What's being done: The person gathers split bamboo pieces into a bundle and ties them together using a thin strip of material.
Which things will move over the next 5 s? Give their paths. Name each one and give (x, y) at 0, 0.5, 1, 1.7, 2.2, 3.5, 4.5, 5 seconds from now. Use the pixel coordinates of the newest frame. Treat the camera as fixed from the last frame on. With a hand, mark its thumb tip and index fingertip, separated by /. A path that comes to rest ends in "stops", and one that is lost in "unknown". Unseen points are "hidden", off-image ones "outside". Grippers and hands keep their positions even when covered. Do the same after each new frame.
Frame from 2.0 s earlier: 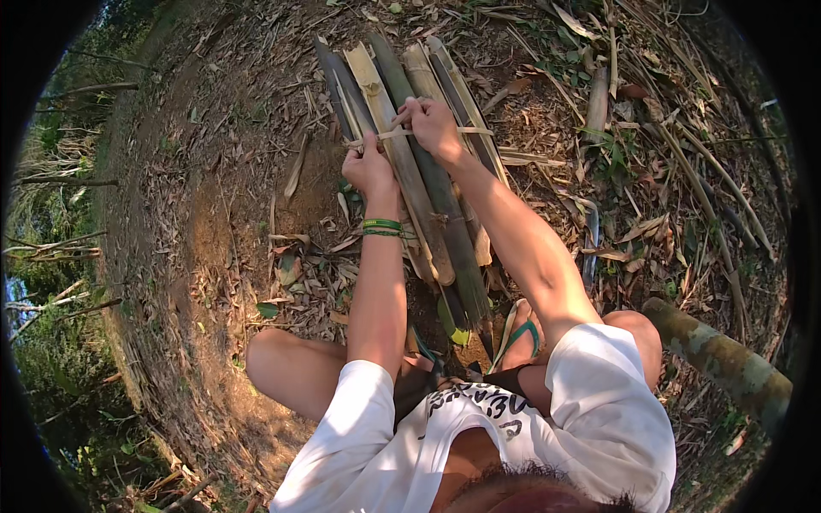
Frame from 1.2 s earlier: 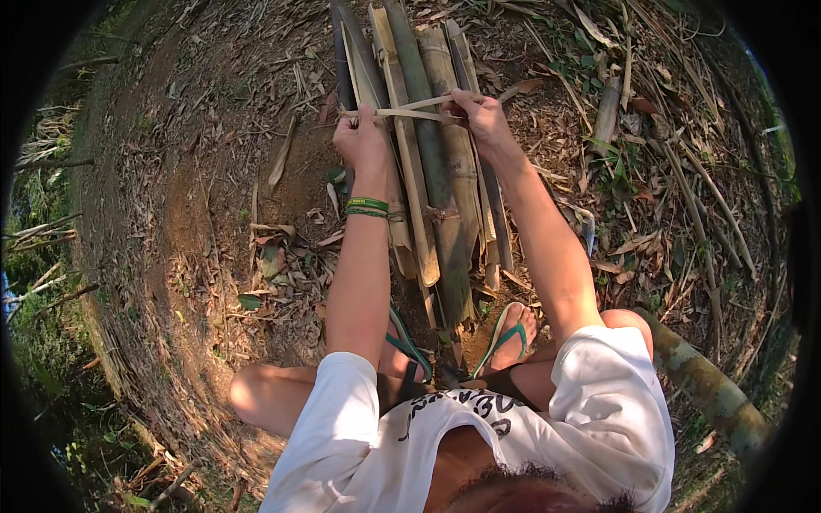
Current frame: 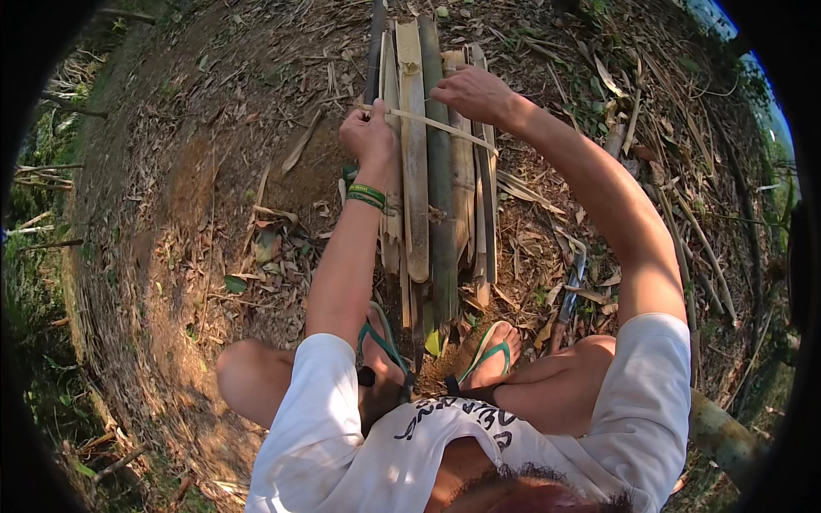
bundle of split bamboo pieces: (432, 160) (406, 145) (397, 152) (366, 149) (359, 137) (347, 127) (324, 132) (326, 128)
thin bamboo tying strip: (423, 121) (399, 114) (390, 114) (369, 118) (352, 107) (331, 98) (323, 122) (323, 117)
left hand: (376, 100)/(377, 122) (348, 101)/(350, 117) (339, 88)/(352, 105) (327, 73)/(335, 96) (308, 72)/(315, 86) (301, 58)/(305, 71) (296, 63)/(303, 79) (304, 67)/(310, 84)
right hand: (445, 95)/(441, 95) (434, 126)/(429, 125) (400, 115)/(408, 123) (387, 118)/(393, 122) (365, 126)/(368, 125) (334, 104)/(338, 102) (325, 133)/(333, 137) (332, 148)/(333, 145)

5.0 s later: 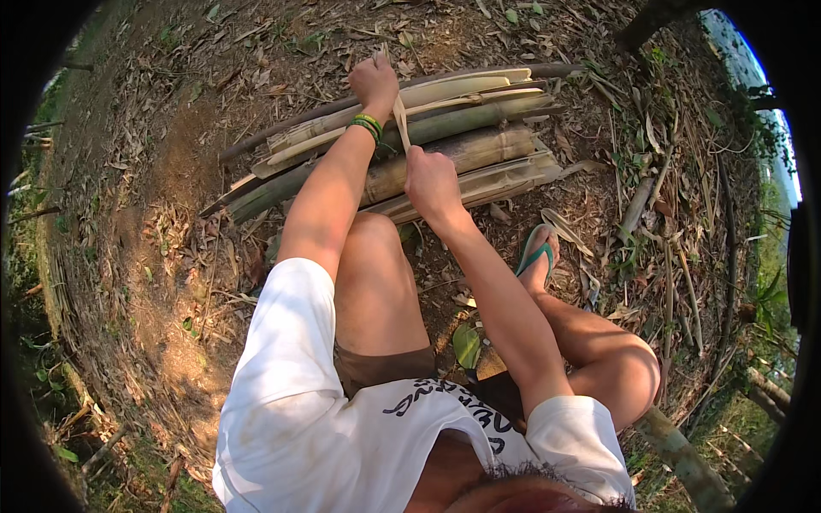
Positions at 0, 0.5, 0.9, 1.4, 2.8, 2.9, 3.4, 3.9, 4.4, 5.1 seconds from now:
bundle of split bamboo pieces: (404, 139) (406, 144) (410, 139) (410, 139) (411, 144) (410, 144) (413, 161) stops
thin bamboo tying strip: (402, 123) (403, 137) (397, 126) (394, 126) (408, 137) (404, 133) (412, 167) (417, 168) (409, 162) (406, 155)
left hand: (380, 52)/(382, 73) (406, 45)/(391, 67) (390, 76)/(386, 78) (390, 116)/(380, 92) (398, 104)/(391, 107) (397, 108)/(390, 112) (406, 153)/(397, 162) (410, 147)/(403, 150) (410, 150)/(399, 156) (406, 182)/(405, 151)
right hand: (413, 167)/(414, 163) (389, 175)/(394, 170) (376, 171)/(384, 166) (385, 178)/(394, 166) (419, 172)/(420, 173) (420, 177)/(421, 180) (435, 228)/(439, 229) (443, 231)/(447, 230) (410, 234)/(415, 230) (383, 240)/(387, 241)

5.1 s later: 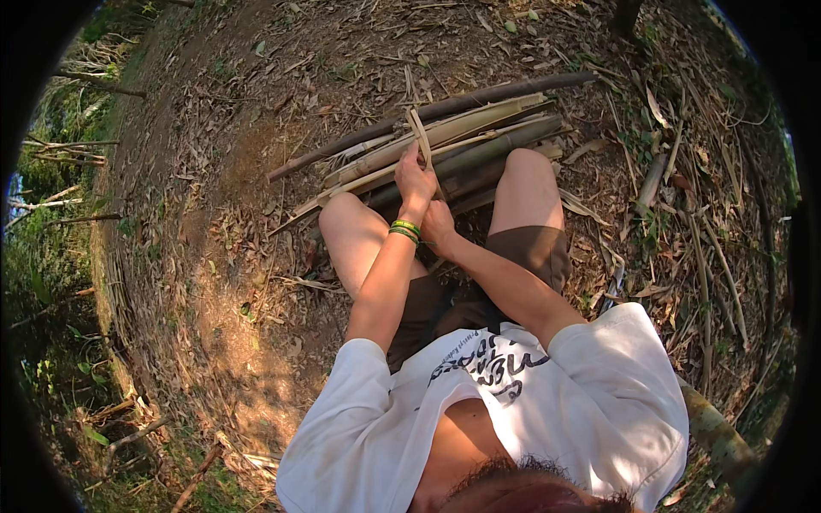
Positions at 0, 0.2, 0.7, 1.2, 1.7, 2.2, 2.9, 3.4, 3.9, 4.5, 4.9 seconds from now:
bundle of split bamboo pieces: (434, 154) (434, 154) (434, 154) (434, 154) (434, 154) (434, 154) (434, 154) (434, 154) (416, 156) (415, 148) (409, 148)
thin bamboo tying strip: (425, 146) (425, 141) (421, 150) (423, 144) (422, 140) (419, 138) (433, 135) (426, 134) (423, 129) (420, 134) (418, 137)
left hand: (425, 166)/(422, 142) (428, 161)/(424, 138) (424, 160)/(423, 137) (426, 160)/(412, 150) (432, 160)/(422, 159) (425, 151)/(416, 155) (434, 153)/(430, 146) (434, 155)/(429, 152) (424, 143)/(416, 147) (412, 124)/(404, 121) (415, 124)/(415, 113)
right hand: (413, 217)/(416, 218) (419, 214)/(424, 215) (413, 121)/(415, 126) (406, 117)/(411, 122) (404, 114)/(409, 120) (405, 106)/(413, 109) (437, 104)/(443, 107) (435, 130)/(428, 125) (433, 118)/(435, 113) (433, 111)/(443, 113) (440, 137)/(443, 139)

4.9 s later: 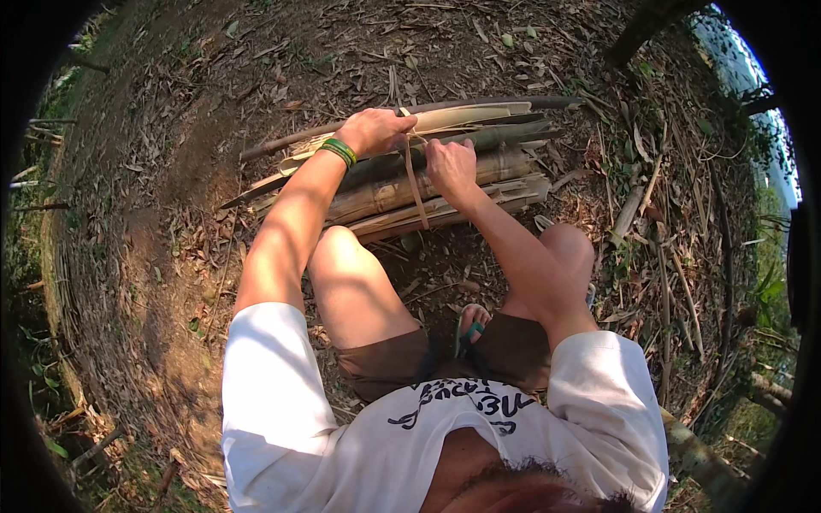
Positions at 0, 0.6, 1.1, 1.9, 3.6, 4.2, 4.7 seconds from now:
thin bamboo tying strip: (409, 151) (416, 144) (411, 199) (422, 131) (399, 124) (411, 128) (414, 138)
left hand: (409, 136)/(409, 124) (416, 133)/(414, 128) (419, 127)/(412, 127) (416, 124)/(419, 129) (459, 108)/(463, 89) (422, 131)/(404, 120) (420, 131)/(412, 126)
right hand: (434, 154)/(437, 157) (400, 160)/(405, 168) (377, 155)/(382, 159) (402, 151)/(394, 155) (401, 130)/(411, 120) (408, 120)/(422, 117) (403, 116)/(418, 111)

